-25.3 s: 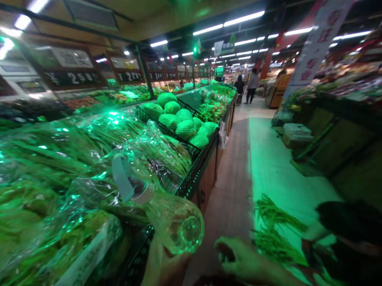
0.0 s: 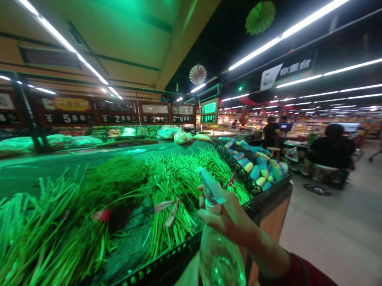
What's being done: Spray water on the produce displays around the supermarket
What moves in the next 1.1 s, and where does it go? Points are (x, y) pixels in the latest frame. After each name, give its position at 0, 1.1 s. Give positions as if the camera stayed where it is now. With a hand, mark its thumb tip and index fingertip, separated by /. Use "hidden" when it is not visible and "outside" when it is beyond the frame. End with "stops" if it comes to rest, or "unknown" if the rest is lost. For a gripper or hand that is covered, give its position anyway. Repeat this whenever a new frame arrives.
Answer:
clear plastic spray bottle: (218, 246) (208, 210)
left hand: (218, 266)/(225, 254) (208, 216)/(218, 219)
right hand: (199, 211)/(198, 198) (196, 184)/(199, 178)

